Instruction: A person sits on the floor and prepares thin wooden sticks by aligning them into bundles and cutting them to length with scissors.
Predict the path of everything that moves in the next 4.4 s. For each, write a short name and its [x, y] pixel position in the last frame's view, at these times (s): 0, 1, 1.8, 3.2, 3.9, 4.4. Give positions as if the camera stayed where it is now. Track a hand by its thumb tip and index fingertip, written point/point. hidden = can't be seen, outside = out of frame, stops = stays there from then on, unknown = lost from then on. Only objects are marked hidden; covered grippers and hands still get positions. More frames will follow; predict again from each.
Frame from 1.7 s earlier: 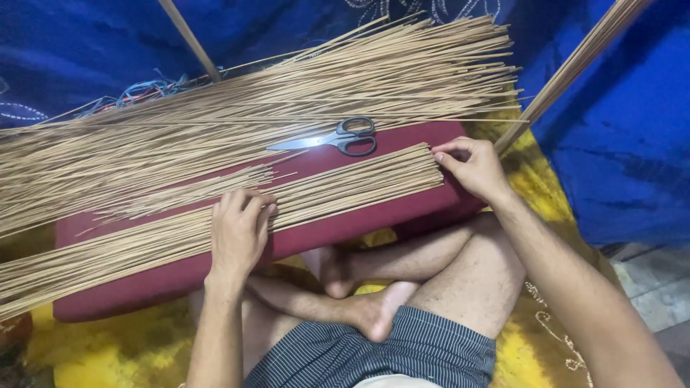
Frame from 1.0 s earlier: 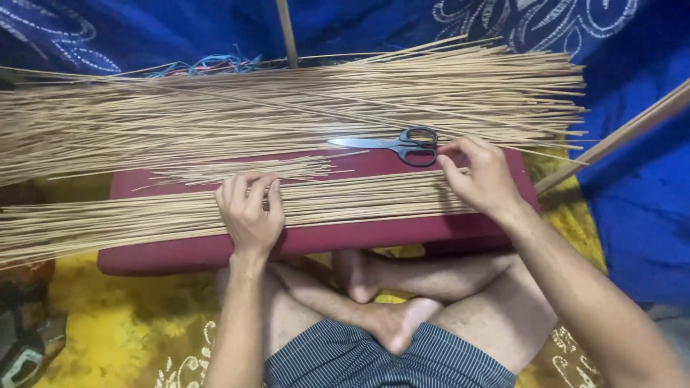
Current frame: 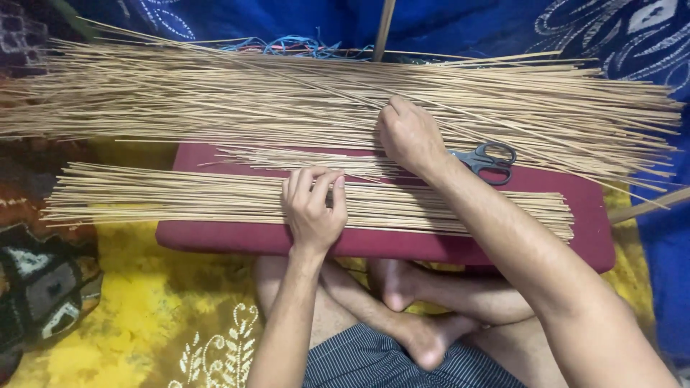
long thin wooden stick: hidden [373, 103] [394, 193] [338, 216] [367, 193] [358, 188]
left hand: [338, 177]/[342, 177] [341, 178]/[344, 177] [384, 210]/[389, 203] [421, 221]/[424, 218] [445, 198]/[448, 198] [429, 196]/[430, 194]
right hand: [384, 126]/[389, 126] [431, 111]/[429, 117] [442, 166]/[434, 166] [505, 223]/[504, 217] [573, 207]/[568, 204] [556, 202]/[555, 199]

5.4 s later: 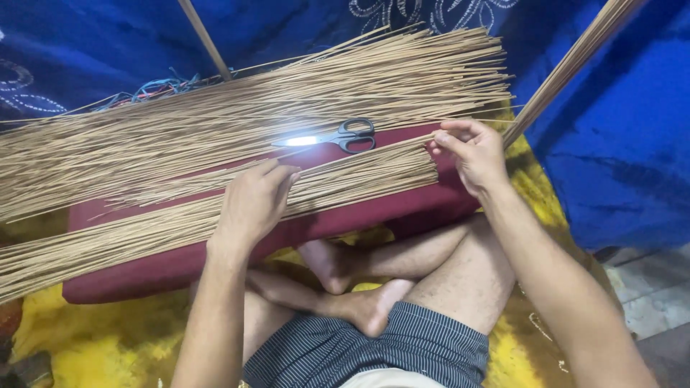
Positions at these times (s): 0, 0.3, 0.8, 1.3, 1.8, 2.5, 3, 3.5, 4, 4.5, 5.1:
long thin wooden stick: [221, 193] [215, 193] [222, 204] [240, 207] [258, 207] [306, 205] [330, 208] [344, 210] [338, 220] [336, 224] [327, 231]
shorter thin wooden stick: [307, 170] [305, 169] [313, 181] [336, 193] [351, 204] [457, 226] [471, 248] [444, 252] [391, 243] [413, 253] [381, 250]
left hand: [292, 179]/[297, 177] [290, 177]/[294, 179] [301, 185]/[305, 188] [319, 199]/[315, 197] [332, 206]/[326, 208] [282, 205]/[281, 204] [263, 201]/[276, 199] [266, 201]/[242, 190] [248, 185]/[259, 159] [252, 191]/[266, 179] [250, 199]/[265, 185]
right hand: [438, 137]/[442, 124] [434, 140]/[444, 123] [439, 145]/[460, 120] [402, 190]/[395, 189] [374, 212]/[367, 209] [382, 215]/[374, 211] [369, 218]/[356, 216] [364, 217]/[353, 219] [362, 226]/[351, 231] [352, 217]/[345, 213] [353, 147]/[352, 134]

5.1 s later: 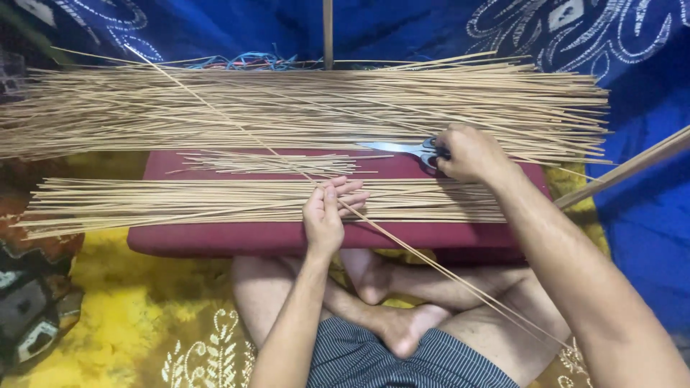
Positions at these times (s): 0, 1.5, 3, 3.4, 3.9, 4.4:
black-handled scissors: [419, 151] [351, 181] [368, 179] [408, 146] [416, 149] [418, 151]
long thin wooden stick: [397, 240] [396, 245] [393, 260] [414, 278] [415, 275] [434, 272]
shorter thin wooden stick: [451, 275] [457, 291] [441, 309] [435, 300] [433, 294] [441, 286]
left hand: [328, 189]/[344, 179] [340, 190]/[355, 182] [349, 193]/[367, 191] [345, 192]/[362, 186] [341, 191]/[357, 184] [314, 174]/[331, 164]
right hand: [437, 163]/[437, 149] [370, 194]/[391, 170] [387, 196]/[400, 169] [424, 167]/[434, 146] [440, 167]/[446, 149] [389, 227]/[379, 229]

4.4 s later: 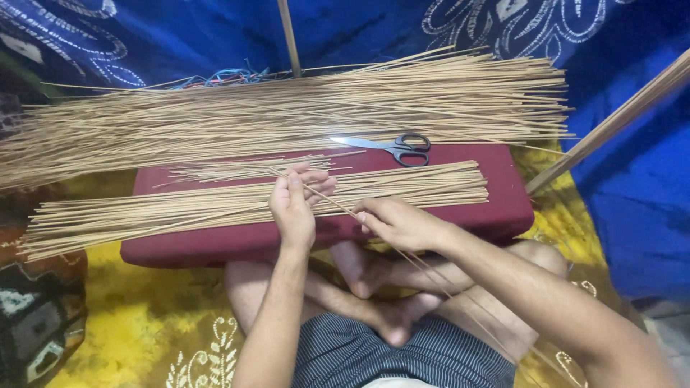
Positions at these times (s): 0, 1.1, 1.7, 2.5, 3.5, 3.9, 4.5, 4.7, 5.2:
long thin wooden stick: [410, 255] [476, 214] [377, 202] [344, 186] hidden hidden hidden hidden hidden
shorter thin wooden stick: [417, 267] [481, 215] [377, 206] [344, 189] hidden hidden hidden hidden hidden
left hand: [290, 175]/[306, 165] [360, 212]/[364, 207] [366, 209]/[369, 200] [338, 189]/[339, 189] [361, 189]/[358, 186] [371, 193]/[372, 177] [340, 159]/[337, 148] [328, 145]/[326, 133] [332, 148]/[331, 138]
right hand: [362, 216]/[354, 220] [388, 214]/[385, 217] [389, 207]/[389, 205] [467, 178]/[460, 174] [481, 175]/[479, 168] [461, 188]/[482, 155] [388, 131]/[390, 126] [379, 124]/[381, 122] [383, 117]/[385, 117]

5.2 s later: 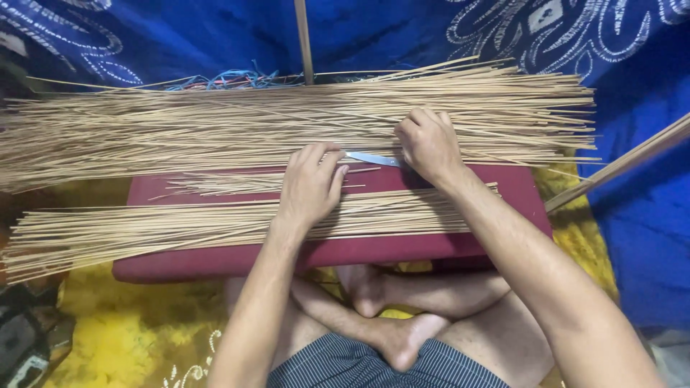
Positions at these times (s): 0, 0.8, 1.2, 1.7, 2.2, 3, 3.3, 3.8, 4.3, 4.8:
long thin wooden stick: [275, 151] [347, 201] [306, 217] [313, 218] [321, 216] [317, 218] [317, 219] [307, 223] stops
left hand: [345, 168]/[345, 157] [331, 205]/[340, 197] [372, 215]/[379, 211] [400, 229]/[405, 216] [396, 220]/[398, 212] [390, 228]/[388, 220] [389, 220]/[388, 217] [388, 226]/[395, 225] [394, 226]/[400, 224] [395, 225]/[399, 229]
right hand: [400, 134]/[401, 135] [446, 195]/[443, 189] [435, 212]/[434, 205] [443, 221]/[435, 213] [512, 208]/[510, 202] [500, 215]/[502, 211] [520, 209]/[514, 203] [511, 211]/[525, 193] [516, 209]/[532, 192] [519, 210]/[528, 197]

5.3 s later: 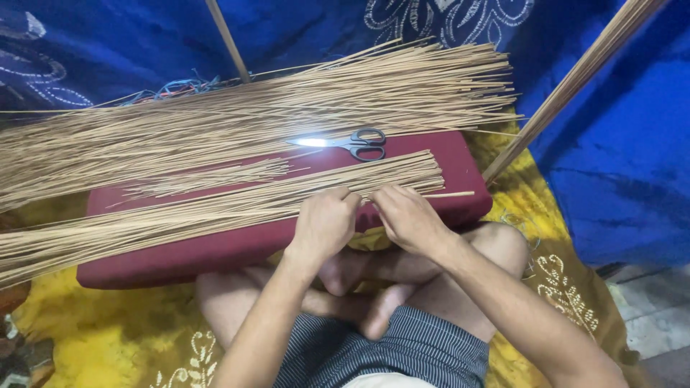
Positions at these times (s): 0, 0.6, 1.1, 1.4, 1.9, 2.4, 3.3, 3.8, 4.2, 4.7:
black-handled scissors: [346, 143] [346, 143] [346, 143] [346, 143] [346, 143] [346, 143] [346, 143] [344, 145] [344, 142] [301, 168]
long thin wooden stick: [253, 210] [259, 210] [242, 207] [267, 207] [276, 203] [324, 209] [327, 215] [301, 209] stops
shorter thin wooden stick: [293, 206] [352, 202] [375, 203] [431, 218] [443, 237] [454, 246] [406, 269] [381, 274] stops
left hand: [350, 208]/[350, 212] [339, 207]/[340, 210] [302, 208]/[304, 210] [328, 213]/[328, 215] [331, 214]/[327, 219] [299, 206]/[297, 207] [288, 184]/[295, 166] [284, 192]/[290, 183] [288, 192]/[294, 184] [287, 191]/[296, 183]
right hand: [377, 210]/[374, 205] [364, 215]/[363, 210] [391, 214]/[390, 207] [373, 220]/[366, 217] [355, 223]/[352, 219] [369, 227]/[365, 223] [351, 229]/[340, 234] [367, 155]/[368, 143] [368, 158]/[371, 146] [317, 196]/[342, 172]

